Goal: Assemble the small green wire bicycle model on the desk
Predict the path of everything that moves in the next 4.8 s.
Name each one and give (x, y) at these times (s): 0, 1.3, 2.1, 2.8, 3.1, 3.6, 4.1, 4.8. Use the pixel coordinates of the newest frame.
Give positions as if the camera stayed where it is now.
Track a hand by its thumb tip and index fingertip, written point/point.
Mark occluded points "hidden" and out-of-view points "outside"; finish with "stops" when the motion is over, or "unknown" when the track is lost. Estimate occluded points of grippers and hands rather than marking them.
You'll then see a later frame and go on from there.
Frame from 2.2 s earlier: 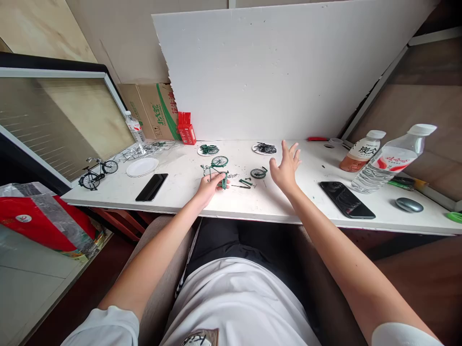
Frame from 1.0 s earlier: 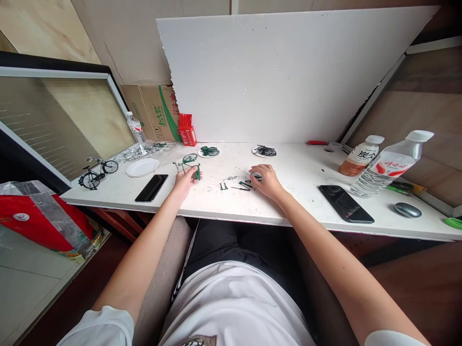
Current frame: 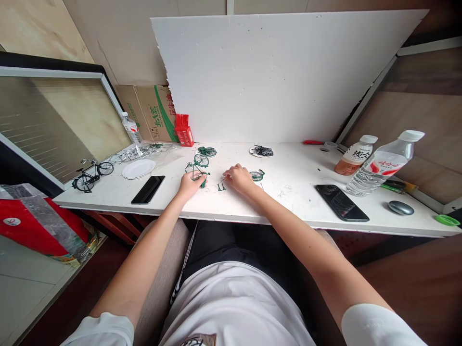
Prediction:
small spoked model wheel: (256, 176) (256, 176) (255, 178) (255, 179) (256, 186) stops
right hand: (227, 177)/(224, 177) (231, 177)/(230, 180) (247, 169)/(243, 169) (252, 179)/(253, 171) (252, 176)/(254, 172) (247, 177)/(248, 171) (238, 181)/(234, 176) (236, 181)/(237, 182)

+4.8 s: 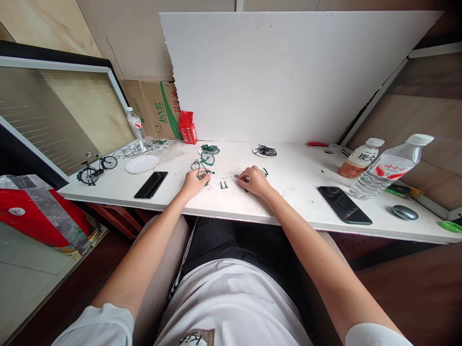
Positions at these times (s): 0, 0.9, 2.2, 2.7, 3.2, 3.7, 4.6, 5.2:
green model bicycle frame with one wheel: (203, 166) (204, 167) (204, 167) (218, 171) (220, 174) stops
left hand: (211, 173)/(210, 176) (212, 174)/(211, 175) (212, 173)/(211, 175) (227, 175)/(227, 179) stops
right hand: (238, 180)/(239, 181) (238, 179)/(239, 183) (237, 181)/(238, 185) (233, 169)/(231, 173) (230, 174)/(228, 177) (229, 175)/(226, 178) stops

